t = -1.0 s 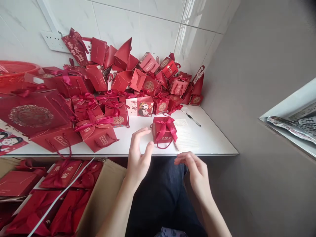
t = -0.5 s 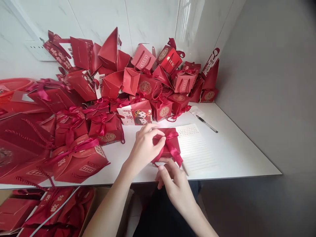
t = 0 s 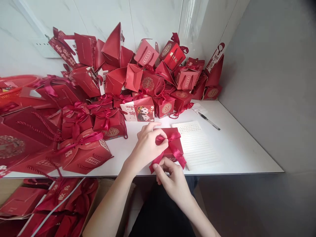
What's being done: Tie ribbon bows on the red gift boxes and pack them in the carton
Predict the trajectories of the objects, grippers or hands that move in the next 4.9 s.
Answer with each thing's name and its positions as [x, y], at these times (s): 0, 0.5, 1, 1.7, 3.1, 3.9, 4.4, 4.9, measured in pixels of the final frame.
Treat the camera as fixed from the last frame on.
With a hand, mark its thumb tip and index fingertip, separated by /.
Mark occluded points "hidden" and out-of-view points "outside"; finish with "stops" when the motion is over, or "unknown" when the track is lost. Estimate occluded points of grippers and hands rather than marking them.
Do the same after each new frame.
left hand: [165, 139]/[166, 141] [165, 140]/[166, 141] [166, 140]/[166, 142] [167, 139]/[168, 133] [159, 135]/[153, 144] [153, 136]/[156, 132] [166, 138]/[167, 143] [168, 142]/[167, 143]
right hand: [154, 165]/[156, 176] [183, 153]/[185, 167] [185, 157]/[188, 168] [201, 139]/[195, 154] [173, 154]/[166, 138] [154, 163]/[149, 149] [160, 163]/[153, 165] [157, 165]/[154, 166]

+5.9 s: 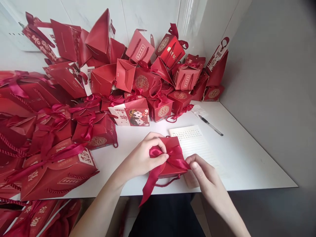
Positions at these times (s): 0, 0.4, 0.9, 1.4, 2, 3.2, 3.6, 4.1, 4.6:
small red gift box with ribbon bow and cord handles: [168, 157] [169, 156] [169, 157] [168, 159] [169, 159] [165, 166] [167, 164] [167, 164] [167, 166]
left hand: [167, 155]/[164, 155] [166, 154]/[164, 155] [168, 156]/[166, 157] [151, 138]/[150, 141] [154, 145]/[147, 159] [152, 166]/[150, 157] [146, 147]/[142, 156] [156, 144]/[146, 156] [161, 162]/[153, 156]
right hand: [193, 160]/[189, 171] [191, 166]/[198, 179] [205, 169]/[206, 178] [275, 131]/[248, 142] [179, 143]/[187, 158] [183, 155]/[182, 159] [191, 168]/[193, 179] [190, 188]/[193, 192] [190, 177]/[192, 152]

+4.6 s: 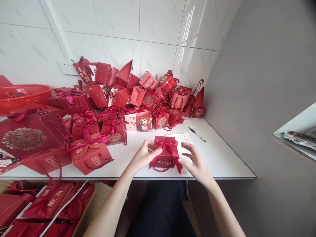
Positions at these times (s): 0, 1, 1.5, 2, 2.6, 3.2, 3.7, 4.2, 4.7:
small red gift box with ribbon bow and cord handles: [165, 151] [165, 151] [166, 151] [165, 151] [166, 150] [167, 151] [168, 151] [172, 155] [180, 163]
left hand: [162, 148]/[155, 147] [156, 155]/[155, 167] [166, 167]/[166, 174] [151, 141]/[148, 146] [160, 146]/[157, 149] [159, 154]/[161, 152] [165, 160]/[169, 160] [172, 171]/[178, 172] [181, 192]/[189, 197]
right hand: [180, 158]/[181, 144] [171, 158]/[177, 136] [169, 158]/[170, 141] [177, 161]/[181, 135] [166, 165]/[176, 137] [167, 167]/[179, 140] [167, 169]/[180, 140] [172, 169]/[192, 143] [178, 177]/[209, 150]

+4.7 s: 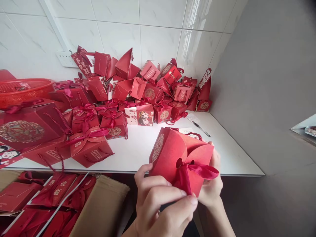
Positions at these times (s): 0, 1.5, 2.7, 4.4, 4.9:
small red gift box with ribbon bow and cord handles: [181, 160] [183, 160] [187, 166] hidden hidden
left hand: [181, 192]/[190, 199] [184, 188]/[194, 196] [168, 200]/[177, 214] [217, 212]/[232, 188] [242, 222]/[258, 189]
right hand: [179, 175]/[215, 147] [181, 177]/[217, 147] [182, 181]/[231, 163] unknown

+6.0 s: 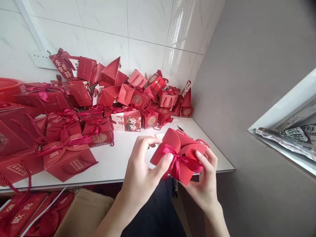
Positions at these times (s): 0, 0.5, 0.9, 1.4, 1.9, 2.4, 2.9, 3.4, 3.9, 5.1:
small red gift box with ribbon bow and cord handles: [179, 155] [179, 155] [174, 156] [194, 166] [185, 189] [218, 199] [249, 204] [202, 182] [178, 166] [163, 155]
left hand: [166, 150]/[161, 143] [179, 178]/[185, 183] [184, 181]/[189, 188] [199, 196]/[213, 206] [142, 181]/[149, 173] [148, 163]/[146, 153] [147, 162]/[147, 154] [145, 162]/[146, 155] [145, 163]/[147, 160] [143, 168]/[146, 163]
right hand: [178, 168]/[197, 153] [176, 172]/[198, 154] [181, 175]/[198, 156] [190, 193]/[214, 166] [186, 210]/[202, 183] [206, 217]/[265, 217] [225, 218]/[309, 227] [194, 202]/[237, 189] [175, 179]/[195, 162] [165, 165]/[173, 149]

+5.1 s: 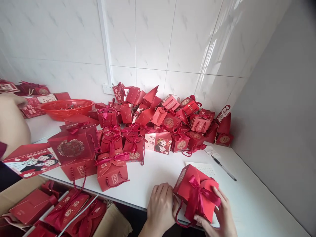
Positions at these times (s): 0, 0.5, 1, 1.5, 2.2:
small red gift box with ribbon bow and cord handles: [197, 192] [195, 191] [193, 191] [195, 193] [189, 193]
left hand: [172, 200]/[174, 194] [170, 200]/[173, 195] [164, 191]/[171, 189] [184, 186]/[180, 174] [179, 184]/[177, 188]

